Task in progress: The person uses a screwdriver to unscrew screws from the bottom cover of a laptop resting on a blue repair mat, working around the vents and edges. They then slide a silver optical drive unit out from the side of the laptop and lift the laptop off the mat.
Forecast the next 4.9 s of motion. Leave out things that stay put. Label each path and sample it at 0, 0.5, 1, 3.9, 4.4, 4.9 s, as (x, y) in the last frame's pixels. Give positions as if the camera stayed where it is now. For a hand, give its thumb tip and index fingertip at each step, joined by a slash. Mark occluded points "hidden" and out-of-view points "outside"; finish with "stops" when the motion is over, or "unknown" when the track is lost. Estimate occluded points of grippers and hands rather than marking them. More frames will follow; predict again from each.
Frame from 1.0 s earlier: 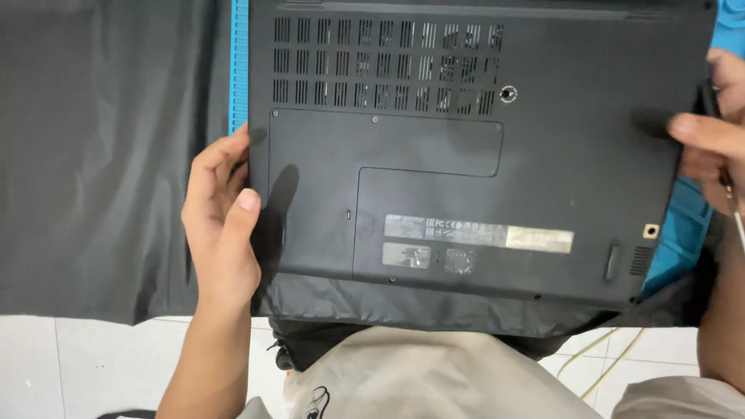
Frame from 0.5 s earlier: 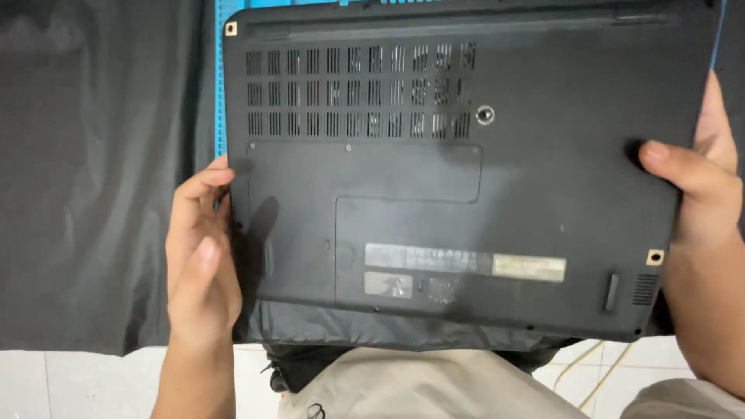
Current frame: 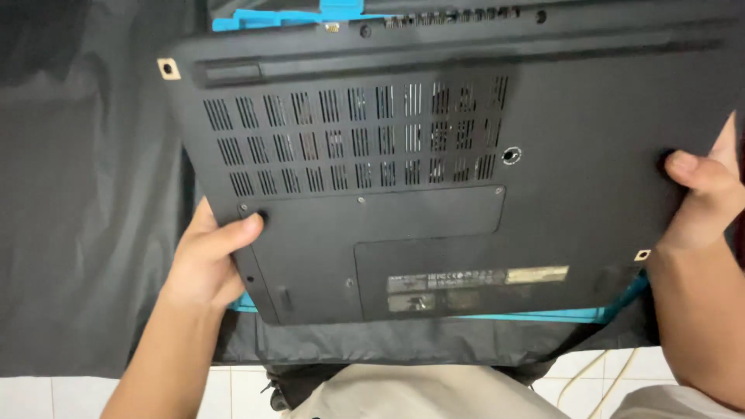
black laptop with vented bottom cover: (448, 184) (443, 169) (438, 181) (108, 268) (9, 279) outside
left hand: (253, 217)/(263, 169) (252, 199)/(262, 139) (252, 219)/(263, 159) (45, 417)/(53, 368) (16, 411)/(19, 368) outside
right hand: (681, 162)/(675, 89) (692, 164)/(686, 88) (696, 166)/(688, 81) unknown

